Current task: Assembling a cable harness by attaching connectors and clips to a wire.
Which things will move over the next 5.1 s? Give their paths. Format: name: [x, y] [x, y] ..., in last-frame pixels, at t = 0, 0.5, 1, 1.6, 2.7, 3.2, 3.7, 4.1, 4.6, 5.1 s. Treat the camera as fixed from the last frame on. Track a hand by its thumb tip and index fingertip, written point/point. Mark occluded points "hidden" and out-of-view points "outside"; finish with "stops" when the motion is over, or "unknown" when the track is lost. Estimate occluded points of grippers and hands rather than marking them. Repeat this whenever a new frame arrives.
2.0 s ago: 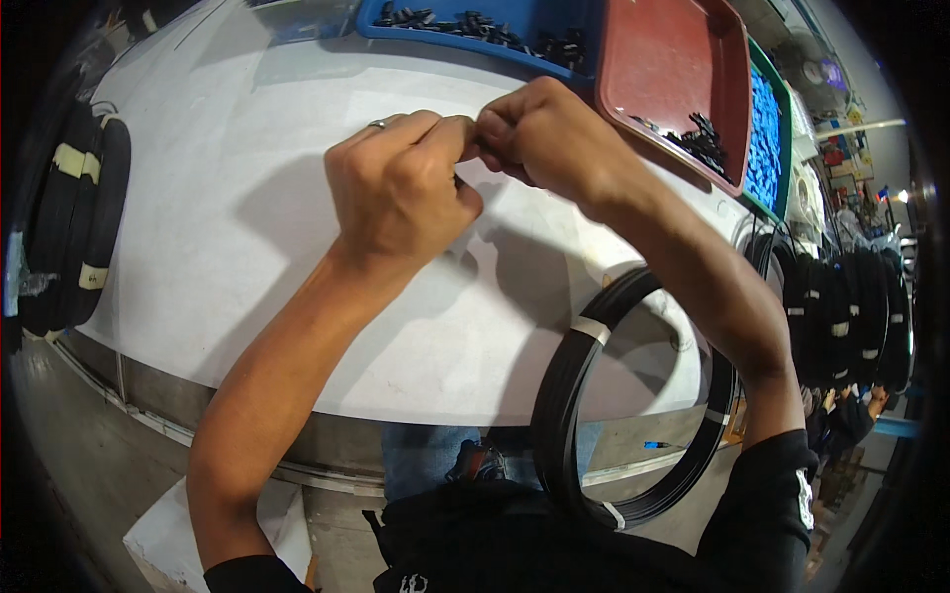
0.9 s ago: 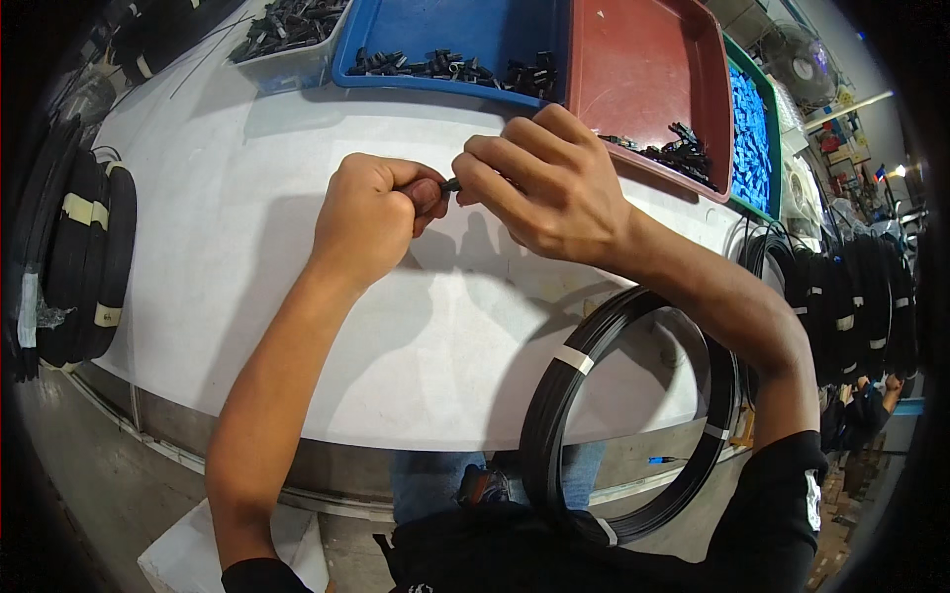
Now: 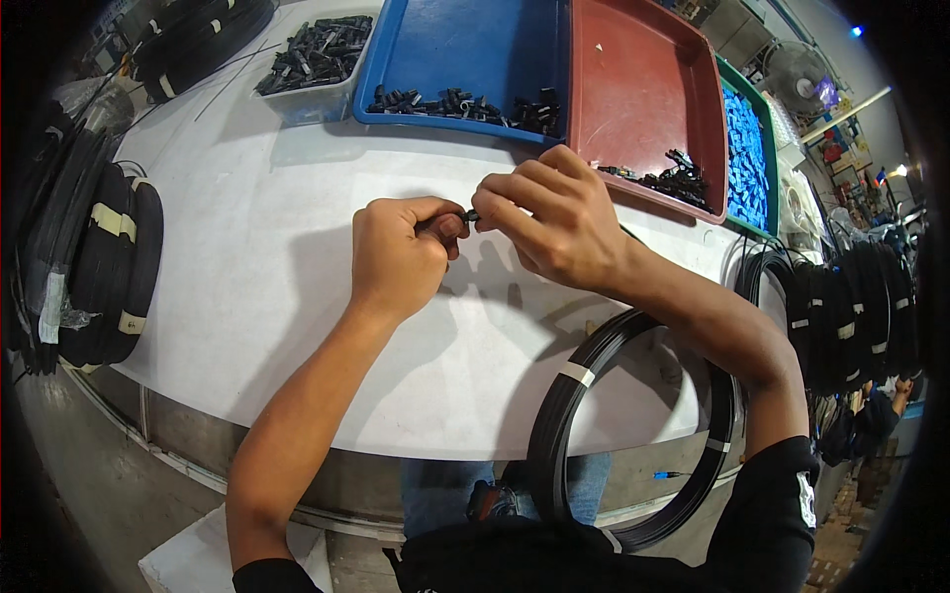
taped black cable coil with connector end: [631, 427] [628, 426] [636, 429] [637, 435] [626, 431] [625, 438] [628, 437] [630, 441] [643, 431] [648, 441]
left hand: [447, 222]/[465, 226] [436, 221]/[447, 212] [444, 209]/[455, 206] [431, 225]/[449, 217] [404, 172]/[403, 142] [427, 228]/[435, 220] [416, 234]/[435, 222] [421, 246]/[430, 243] [431, 217]/[436, 219] [405, 224]/[422, 227]
right hand: [491, 218]/[492, 207] [468, 201]/[471, 223] [510, 221]/[503, 186] [486, 225]/[479, 205] [489, 214]/[482, 211] [474, 236]/[464, 214] [474, 241]/[472, 222] [471, 257]/[461, 233] [452, 228]/[472, 249] [439, 247]/[452, 270]

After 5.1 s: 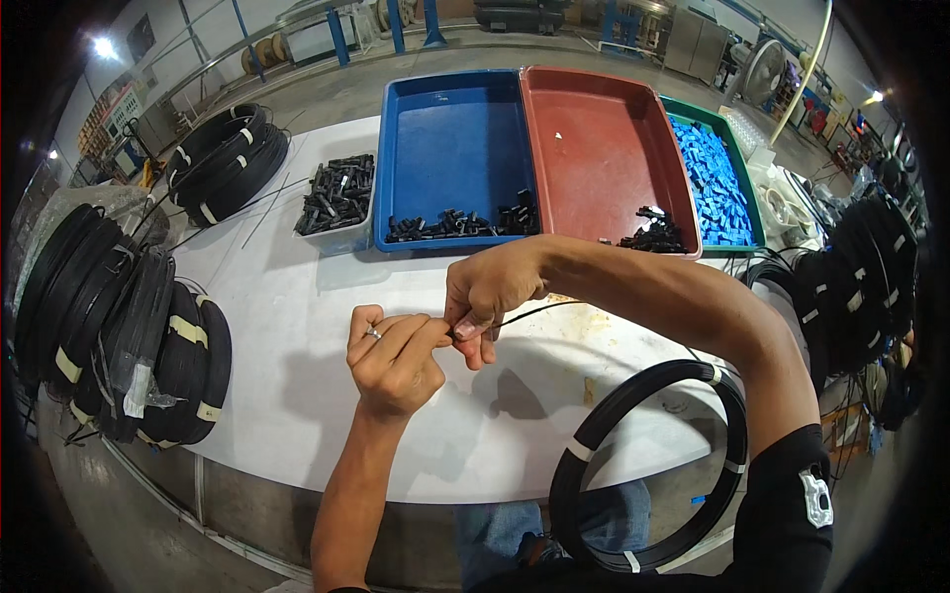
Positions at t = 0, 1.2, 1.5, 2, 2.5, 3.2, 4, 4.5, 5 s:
taped black cable coil with connector end: [649, 466] [634, 521] [648, 513] [571, 390] [572, 407] [573, 421] stops
left hand: [426, 330]/[438, 331] [426, 319]/[434, 323] [422, 318]/[423, 323] [373, 363]/[373, 359] [368, 330]/[378, 326] [367, 324]/[372, 319] [365, 297]/[372, 294] [362, 302]/[366, 294] [367, 293]/[364, 294]
right hand: [454, 343]/[468, 359] [658, 457]/[644, 379] [700, 446]/[680, 389] [594, 300]/[576, 279] [427, 326]/[421, 302] [384, 330]/[399, 345] [397, 295]/[384, 296] [382, 315]/[396, 333] [401, 294]/[389, 296]

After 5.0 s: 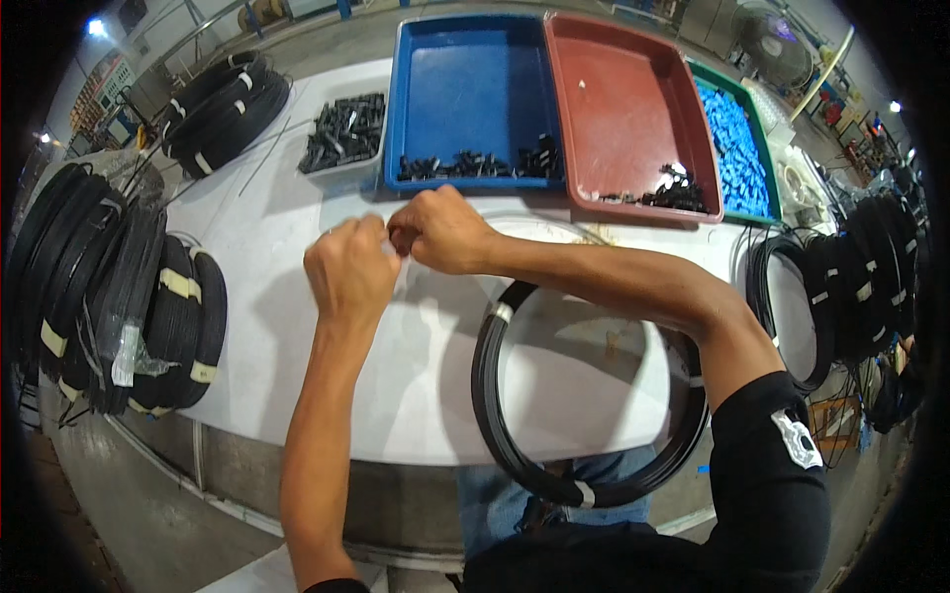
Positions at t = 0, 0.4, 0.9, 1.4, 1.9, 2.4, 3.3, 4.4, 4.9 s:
taped black cable coil with connector end: [589, 385] [589, 381] [586, 377] [584, 379] [586, 379] [588, 387] [554, 384] [564, 376] [591, 382]
small black plastic clip: hidden hidden hidden hidden hidden hidden hidden [585, 124] [315, 277]
left hand: [378, 237]/[375, 239] [366, 234]/[376, 232] [373, 258]/[374, 264] [367, 267]/[371, 270] [363, 260]/[361, 260] [353, 269]/[364, 262] [612, 182]/[612, 168] [608, 127]/[616, 109] [335, 261]/[329, 248]
right hand: [415, 240]/[401, 241] [398, 244]/[399, 250] [418, 261]/[413, 256] [405, 274]/[401, 265] [401, 260]/[395, 256] [389, 278]/[391, 284] [397, 265]/[394, 252] [395, 261]/[393, 240] [407, 246]/[391, 250]

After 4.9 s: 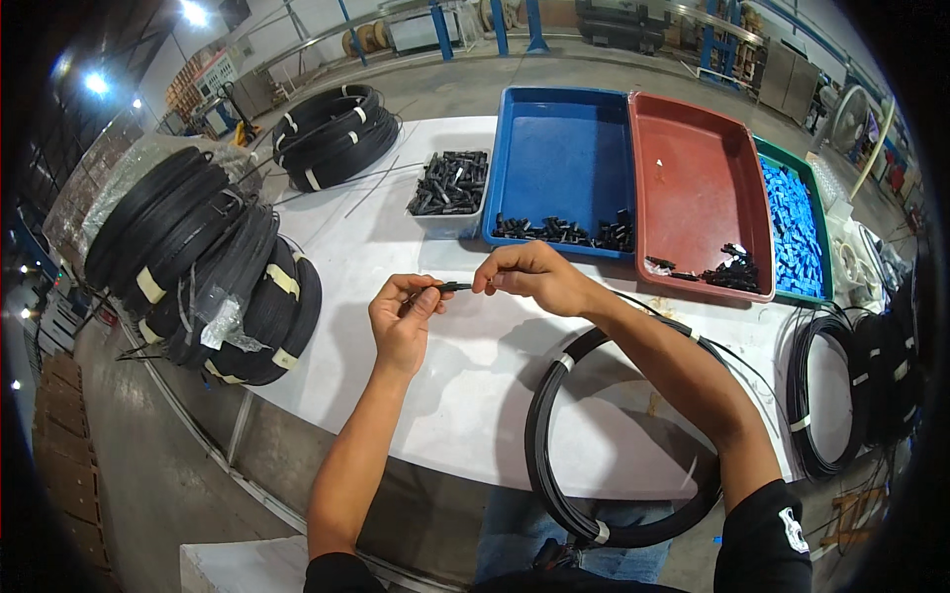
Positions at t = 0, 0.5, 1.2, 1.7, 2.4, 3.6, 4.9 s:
taped black cable coil with connector end: [629, 433] [622, 430] [613, 421] stops
small black plastic clip: [411, 301] [465, 319] [496, 357] [500, 347] [468, 317] [478, 330] [500, 336]
left hand: [431, 291]/[427, 280] [464, 310]/[459, 311] [463, 344]/[474, 339] [494, 352]/[488, 341] [462, 324]/[448, 327] [482, 336]/[475, 323] [485, 343]/[479, 348]
right hand: [495, 290]/[480, 291] [503, 333]/[497, 318] [507, 342]/[501, 330] [514, 327]/[497, 323] [502, 318]/[500, 320] [515, 329]/[507, 324] [516, 344]/[500, 331]

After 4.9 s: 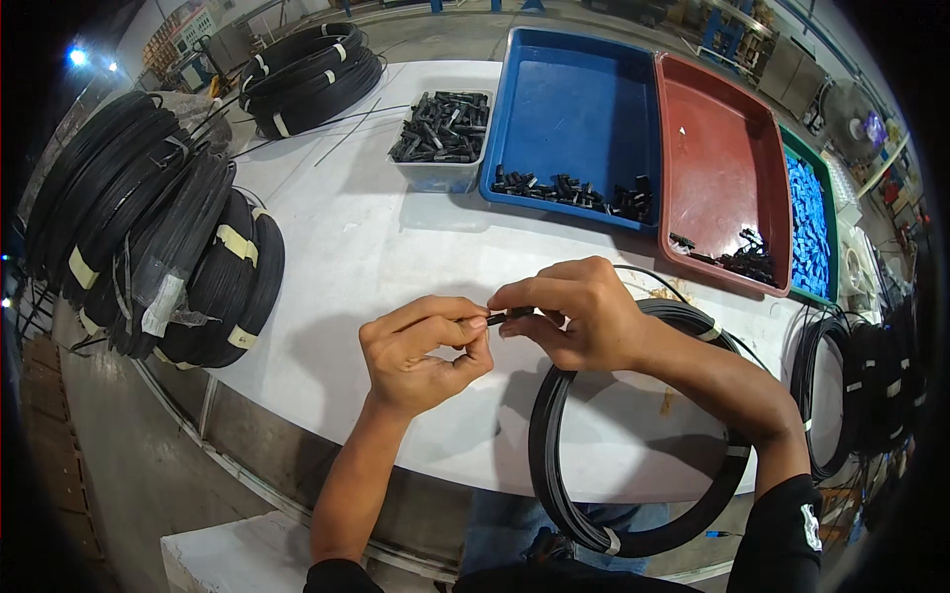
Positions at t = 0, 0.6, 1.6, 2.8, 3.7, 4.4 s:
small black plastic clip: [502, 316] [480, 327] [478, 326] [488, 312] [497, 292] [511, 284]
left hand: [481, 323]/[475, 332] [486, 336]/[481, 320] [481, 331]/[478, 312] [462, 332]/[468, 329] [470, 303]/[476, 297] [463, 292]/[484, 280]
right hand: [519, 326]/[502, 310] [521, 329]/[514, 312] [530, 313]/[523, 319] [527, 321]/[510, 307] [526, 295]/[517, 275] [528, 298]/[527, 280]

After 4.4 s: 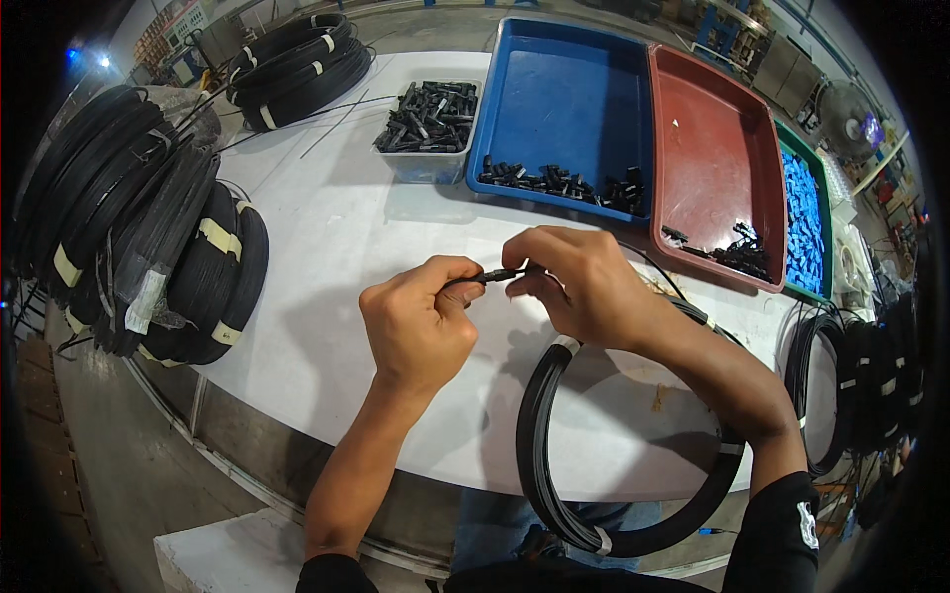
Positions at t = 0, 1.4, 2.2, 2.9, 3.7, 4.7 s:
small black plastic clip: [497, 276] [497, 267] [489, 266] [486, 275] [503, 278] [475, 253]
left hand: [448, 283]/[470, 271] [456, 273]/[477, 265] [457, 269]/[463, 263] [450, 285]/[474, 267] [488, 283]/[501, 282] [464, 260]/[452, 268]
right hand: [515, 290]/[514, 271] [510, 263]/[525, 288] [516, 274]/[509, 241] [508, 277]/[524, 281] [525, 291]/[522, 275] [502, 258]/[499, 236]

